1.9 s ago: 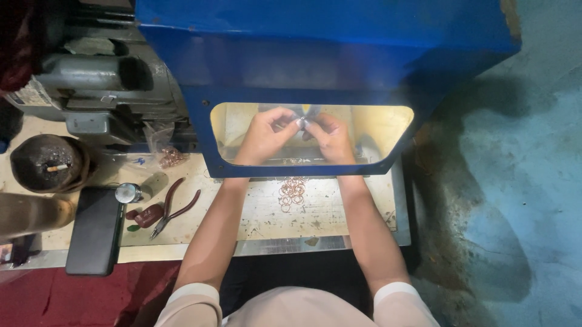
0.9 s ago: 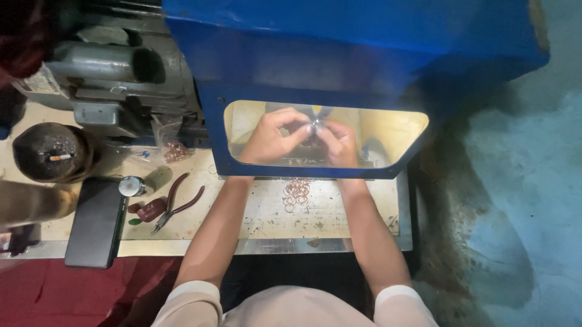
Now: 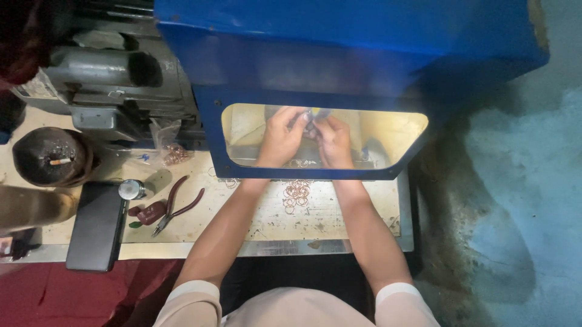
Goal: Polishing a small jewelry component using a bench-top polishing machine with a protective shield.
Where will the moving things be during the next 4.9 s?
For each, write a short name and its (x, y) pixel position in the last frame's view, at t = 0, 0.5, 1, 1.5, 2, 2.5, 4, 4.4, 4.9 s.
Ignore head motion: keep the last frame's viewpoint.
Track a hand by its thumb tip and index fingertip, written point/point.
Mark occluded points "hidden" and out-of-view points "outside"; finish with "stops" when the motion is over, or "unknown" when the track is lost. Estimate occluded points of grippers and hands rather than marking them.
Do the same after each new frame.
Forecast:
left hand: (305, 116)/(312, 111) (307, 115)/(312, 112) (301, 122)/(303, 117) (313, 116)/(315, 111) (311, 114)/(313, 110) (301, 112)/(301, 106) (272, 96)/(268, 96) (276, 97)/(271, 97) (288, 105)/(281, 102)
right hand: (310, 117)/(310, 121) (311, 117)/(309, 120) (307, 125)/(308, 125) (318, 121)/(317, 122) (316, 117)/(318, 125) (309, 118)/(311, 120) (306, 107)/(322, 103) (303, 112)/(329, 100) (315, 125)/(340, 99)

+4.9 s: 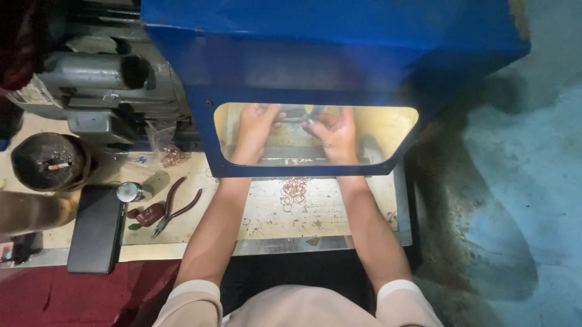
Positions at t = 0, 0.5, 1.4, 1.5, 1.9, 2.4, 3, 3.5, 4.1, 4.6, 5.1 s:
left hand: (280, 103)/(273, 101) (299, 118)/(296, 107) (303, 113)/(304, 111) (304, 117)/(306, 115) (300, 117)/(302, 111) (300, 113)/(304, 111) (299, 113)/(300, 110) (302, 119)/(302, 113) (304, 117)/(305, 113) (300, 118)/(303, 114) (303, 121)/(300, 110)
right hand: (307, 123)/(332, 96) (287, 144)/(291, 132) (309, 118)/(309, 125) (307, 121)/(309, 130) (299, 118)/(307, 126) (308, 117)/(313, 127) (304, 119)/(310, 126) (307, 121)/(310, 128) (309, 121)/(308, 125) (302, 130)/(305, 127) (300, 120)/(304, 123)

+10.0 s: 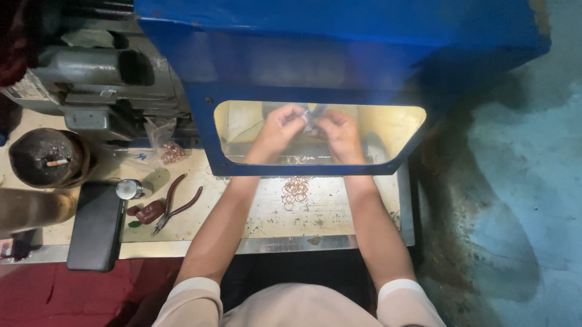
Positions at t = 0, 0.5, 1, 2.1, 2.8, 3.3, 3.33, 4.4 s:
left hand: (307, 118)/(309, 112) (311, 117)/(310, 110) (302, 109)/(303, 108) (258, 103)/(268, 107) (248, 85)/(256, 83) (303, 119)/(302, 109) (306, 119)/(305, 109) (304, 111)/(305, 108)
right hand: (311, 117)/(312, 117) (313, 117)/(313, 120) (308, 116)/(312, 113) (328, 114)/(332, 111) (266, 110)/(277, 95) (309, 117)/(309, 121) (310, 119)/(310, 121) (310, 113)/(312, 112)

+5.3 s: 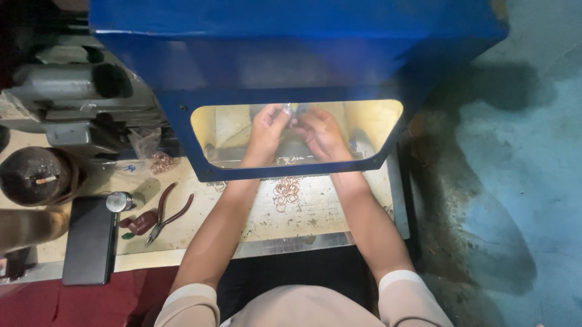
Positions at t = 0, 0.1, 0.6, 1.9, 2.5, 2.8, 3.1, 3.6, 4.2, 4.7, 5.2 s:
left hand: (289, 110)/(292, 110) (290, 113)/(294, 113) (289, 108)/(293, 108) (290, 125)/(286, 109) (293, 113)/(294, 107) (286, 107)/(285, 101) (296, 120)/(291, 109) (293, 112)/(292, 106) (288, 109)/(289, 106) (296, 116)/(295, 112) (293, 119)/(293, 112)
right hand: (295, 114)/(302, 113) (288, 115)/(293, 114) (292, 112)/(296, 113) (292, 121)/(291, 127) (298, 114)/(298, 119) (286, 109)/(286, 115) (293, 123)/(295, 125) (292, 111)/(294, 117) (295, 114)/(296, 111) (303, 115)/(305, 115) (293, 120)/(297, 116)

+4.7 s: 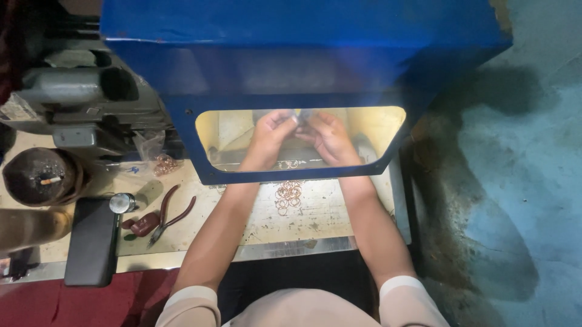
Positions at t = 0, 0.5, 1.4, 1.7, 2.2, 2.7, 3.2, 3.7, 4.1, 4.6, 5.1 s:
small shiny metal ring: (297, 118) (293, 123) (293, 114) (295, 118) (295, 118) (292, 115) (292, 117) (283, 109) (247, 141) (198, 184) hidden
left hand: (298, 118)/(297, 114) (295, 122)/(295, 114) (295, 114)/(298, 112) (297, 116)/(300, 115) (298, 120)/(299, 112) (295, 114)/(296, 111) (295, 121)/(295, 115) (282, 111)/(280, 108) (266, 163)/(258, 161) (198, 185)/(198, 174) (280, 219)/(279, 201)
right hand: (305, 117)/(308, 117) (295, 122)/(299, 119) (297, 117)/(302, 114) (296, 118)/(297, 119) (295, 113)/(296, 115) (294, 114)/(295, 118) (293, 116)/(295, 119) (308, 116)/(312, 109) (295, 126)/(299, 120) (252, 102)/(272, 99) (257, 95)/(283, 89)

